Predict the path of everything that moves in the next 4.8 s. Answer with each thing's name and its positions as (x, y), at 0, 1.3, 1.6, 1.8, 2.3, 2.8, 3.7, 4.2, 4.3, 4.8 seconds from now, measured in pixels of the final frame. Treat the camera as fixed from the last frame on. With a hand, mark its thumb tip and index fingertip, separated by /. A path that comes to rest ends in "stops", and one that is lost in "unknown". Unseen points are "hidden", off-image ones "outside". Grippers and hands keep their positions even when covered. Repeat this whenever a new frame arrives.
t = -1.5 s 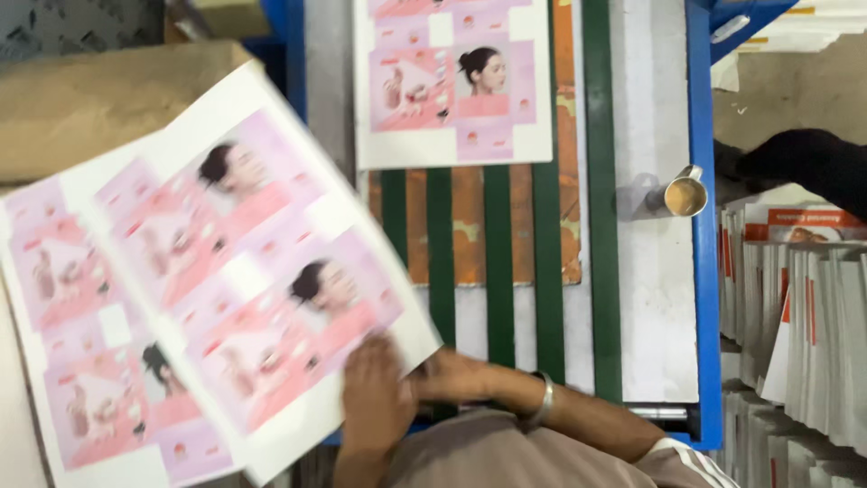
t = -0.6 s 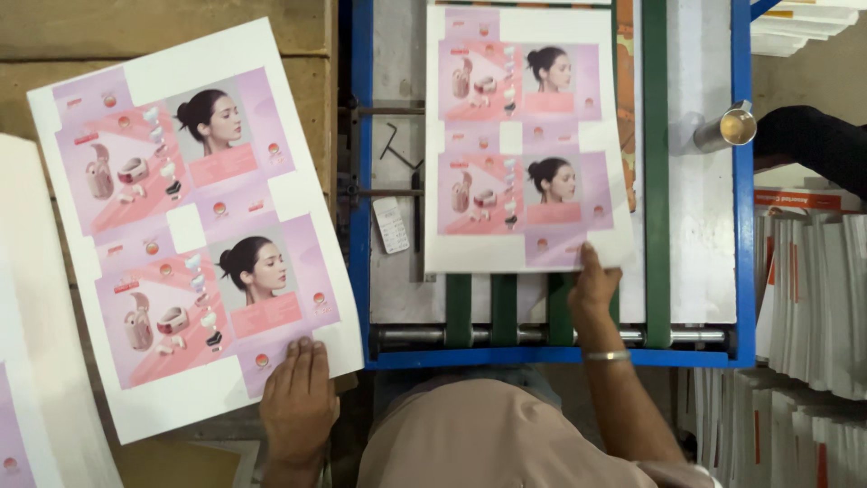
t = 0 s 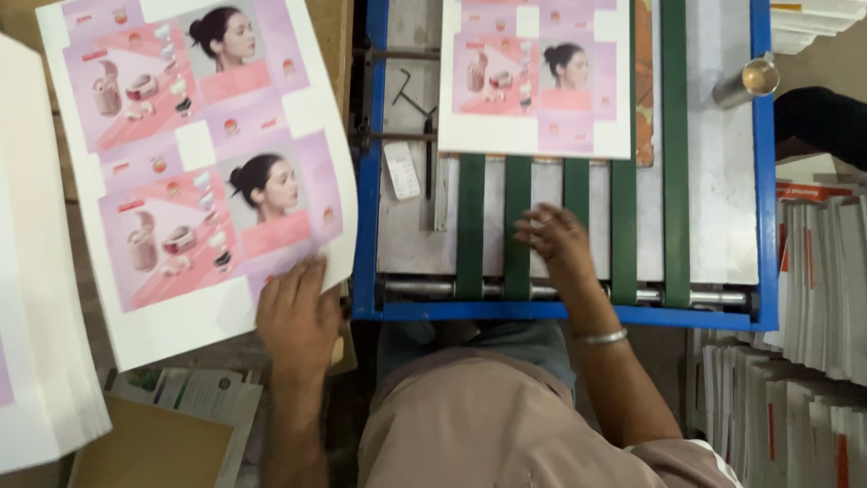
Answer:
pink printed packaging sheet: (201, 156) (516, 173) (491, 153) (423, 244) (423, 244) (423, 244) (423, 244) hidden hidden hidden
thick stack of pink printed sheets: (34, 271) (34, 271) (34, 271) (34, 271) (116, 256) (9, 301) (159, 209) (110, 182) stops
pink printed packaging sheet: hidden hidden hidden hidden hidden hidden (90, 261) (250, 203) (302, 174) (517, 55)
pink printed packaging sheet: hidden hidden hidden hidden hidden hidden hidden outside outside (80, 152)
left hand: (327, 285)/(320, 258) (364, 427)/(359, 421) (239, 440)/(235, 434) outside outside outside (269, 332)/(221, 283) (421, 328)/(407, 288) (424, 339)/(400, 291) (261, 287)/(243, 264)
right hand: (546, 216)/(540, 206) (609, 245)/(617, 232) (588, 219)/(600, 202) (599, 261)/(573, 251) (131, 395)/(165, 366) (99, 354)/(117, 350) (374, 254)/(364, 268) (437, 264)/(434, 245) (488, 229)/(493, 211) (576, 126)/(588, 119)

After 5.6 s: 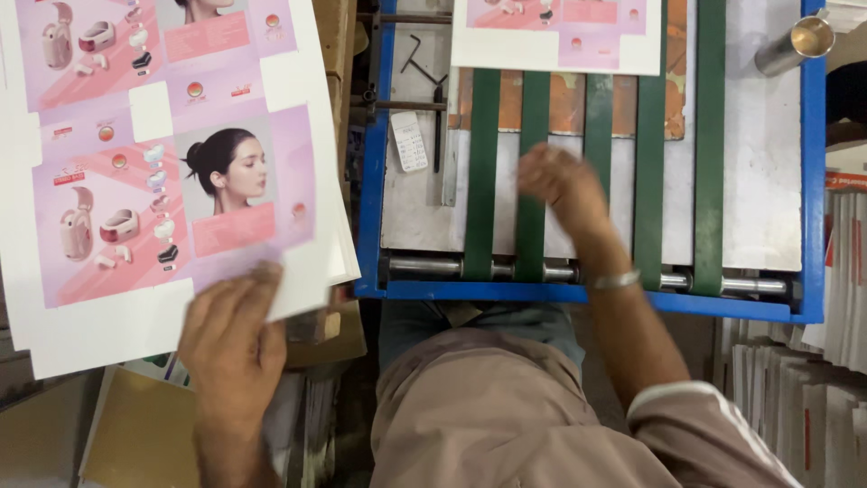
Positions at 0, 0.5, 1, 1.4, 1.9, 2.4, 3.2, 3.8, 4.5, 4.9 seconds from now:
pink printed packaging sheet: (156, 129) (426, 116) (559, 105) (554, 73) (545, 111) hidden hidden hidden hidden hidden
pink printed packaging sheet: hidden (120, 138) (165, 154) (165, 163) (250, 204) (546, 121) (560, 152) (555, 89) (535, 108) (535, 108)
pink printed packaging sheet: hidden hidden hidden hidden hidden (168, 207) (132, 140) (146, 150) (264, 203) (514, 121)
left hand: (288, 307)/(279, 268) (384, 305)/(334, 248) (326, 290)/(314, 267) (326, 301)/(323, 265) (408, 289)/(393, 235) (386, 276)/(377, 208) (304, 280)/(273, 233) (294, 285)/(285, 257) (452, 320)/(434, 265) (321, 312)/(256, 255)
right hand: (548, 157)/(536, 155) (580, 215)/(584, 197) (643, 233)/(648, 226) (637, 196)/(626, 195) (526, 281)/(496, 252) (662, 233)/(676, 214) (662, 274)/(668, 257) (634, 190)/(630, 183) (482, 289)/(460, 270) (630, 242)/(639, 218)

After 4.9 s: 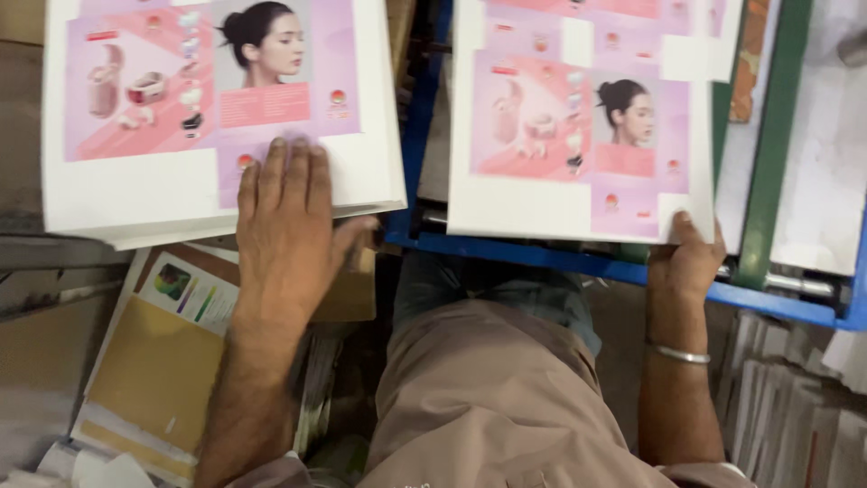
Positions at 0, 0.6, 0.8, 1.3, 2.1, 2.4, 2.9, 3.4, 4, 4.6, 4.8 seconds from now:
pink printed packaging sheet: (585, 68) (606, 133) (609, 115) (621, 59) (651, 34) (651, 34) hidden hidden hidden hidden hidden
pink printed packaging sheet: (217, 61) (240, 29) (241, 19) (243, 17) (348, 64) (442, 88) (645, 106) (616, 112) (628, 38) (706, 4) (706, 4)
pink printed packaging sheet: hidden hidden hidden hidden (151, 59) (151, 59) (151, 59) (151, 59) outside (400, 49) (469, 56)
left hand: (375, 222)/(323, 151) (339, 194)/(334, 169) (336, 199)/(335, 173) (338, 205)/(336, 174) (458, 241)/(455, 193) (573, 439)/(633, 366) outside/(650, 421) (387, 208)/(335, 136) (345, 209)/(339, 172) (504, 253)/(502, 203) (479, 265)/(461, 195)
right hand: (681, 213)/(693, 191) (681, 283)/(690, 269) (688, 263)/(696, 250) (689, 184)/(687, 182) (531, 246)/(502, 219) (613, 196)/(614, 176) (711, 249)/(722, 229) (679, 261)/(687, 249) (686, 191)/(671, 193) (535, 229)/(519, 196) (601, 199)/(599, 175)

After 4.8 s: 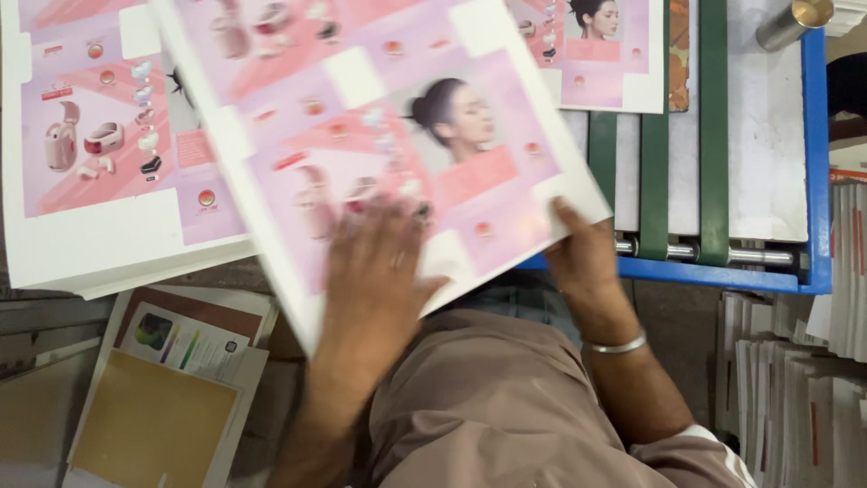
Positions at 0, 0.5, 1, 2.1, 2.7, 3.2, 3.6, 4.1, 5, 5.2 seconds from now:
pink printed packaging sheet: (373, 102) (582, 93) (565, 125) (558, 40) (558, 40) hidden hidden hidden hidden hidden
pink printed packaging sheet: (95, 102) (175, 69) (178, 49) (154, 92) (450, 82) (575, 123) (555, 134) (557, 70) (559, 24) (559, 24)
pink printed packaging sheet: hidden hidden hidden hidden (141, 104) (151, 92) (156, 72) (157, 68) (259, 101) (316, 102)
left hand: (443, 283)/(415, 218) (319, 225)/(302, 188) (316, 227)/(301, 197) (307, 228)/(300, 182) (388, 245)/(339, 175) (312, 202)/(284, 175) (306, 221)/(303, 210) (313, 228)/(305, 209) (442, 265)/(416, 206) (451, 281)/(423, 215)
right hand: (557, 203)/(553, 180) (671, 218)/(687, 201) (653, 260)/(665, 244) (560, 230)/(543, 214) (605, 201)/(604, 176) (668, 254)/(677, 238) (649, 265)/(654, 253) (638, 197)/(634, 194) (474, 255)/(447, 226) (521, 212)/(510, 193)

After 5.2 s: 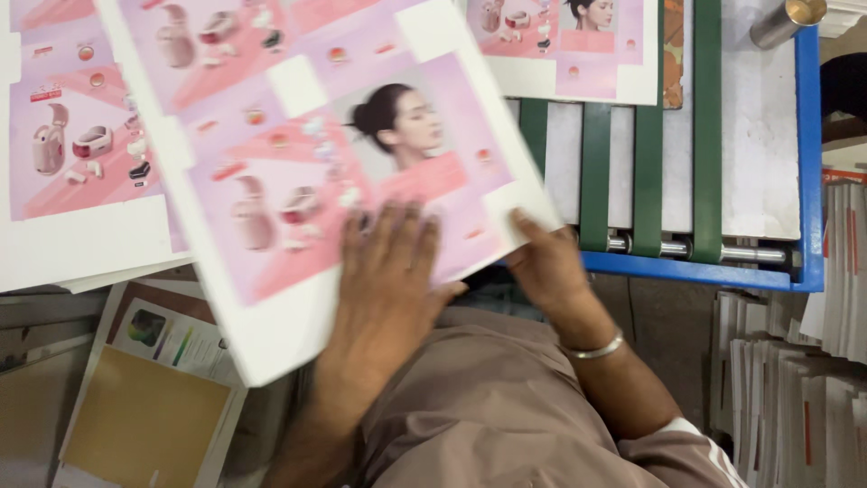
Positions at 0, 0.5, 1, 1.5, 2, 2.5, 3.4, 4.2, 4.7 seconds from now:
pink printed packaging sheet: (318, 108) (558, 101) (552, 128) (554, 69) (542, 58) (542, 58) hidden hidden hidden
pink printed packaging sheet: (70, 108) (151, 74) (159, 66) (155, 71) (130, 129) (347, 133) (553, 145) (554, 55) (554, 28)
pink printed packaging sheet: hidden hidden hidden hidden hidden (54, 163) (155, 93) (161, 60) (151, 59)
left hand: (452, 286)/(424, 221) (314, 229)/(299, 189) (304, 214)/(301, 202) (316, 228)/(307, 203) (254, 231)/(245, 183) (441, 277)/(409, 215) (307, 218)/(309, 202) (314, 239)/(310, 207) (250, 238)/(245, 190)
right hand: (521, 216)/(509, 197) (654, 223)/(664, 206) (642, 260)/(646, 246) (635, 193)/(631, 187) (584, 208)/(572, 195) (523, 206)/(518, 177) (640, 274)/(654, 257) (634, 191)/(625, 188) (561, 207)/(549, 193)

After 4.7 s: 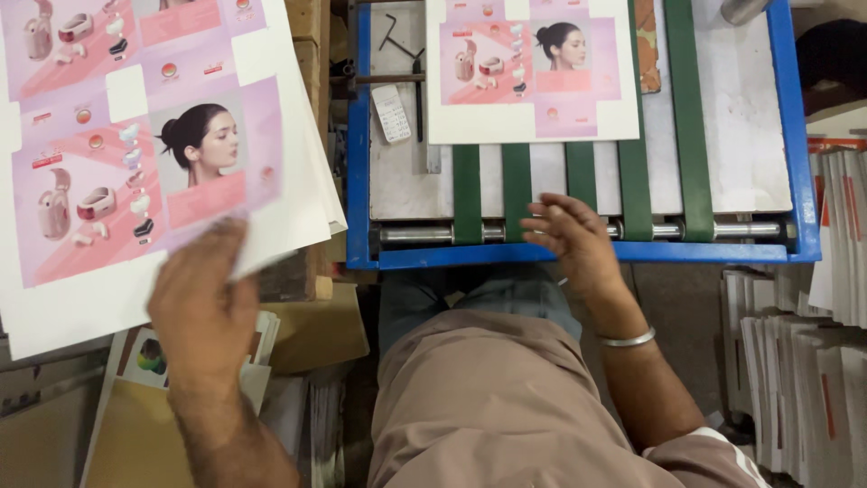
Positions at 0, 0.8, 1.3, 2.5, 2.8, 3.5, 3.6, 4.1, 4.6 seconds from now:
pink printed packaging sheet: (142, 108) (482, 91) (541, 142) (521, 60) (521, 60) hidden hidden hidden hidden
pink printed packaging sheet: hidden (129, 108) (140, 109) (133, 139) (281, 139) (555, 103) (553, 118) (538, 119) (533, 64)
pink printed packaging sheet: hidden hidden hidden hidden (37, 180) (134, 137) (135, 138) (141, 113) (135, 110)
left hand: (249, 269)/(241, 224) (324, 248)/(284, 201) (293, 249)/(286, 225) (248, 258)/(241, 210) (458, 273)/(437, 226) (305, 247)/(290, 214) (310, 255)/(295, 221) (295, 252)/(295, 228) (306, 256)/(296, 229)
right hand: (554, 211)/(541, 198) (632, 195)/(634, 183) (641, 270)/(642, 259) (571, 222)/(557, 207) (475, 254)/(453, 219) (654, 220)/(664, 200) (651, 235)/(661, 217) (633, 236)/(643, 221) (624, 184)/(617, 184)

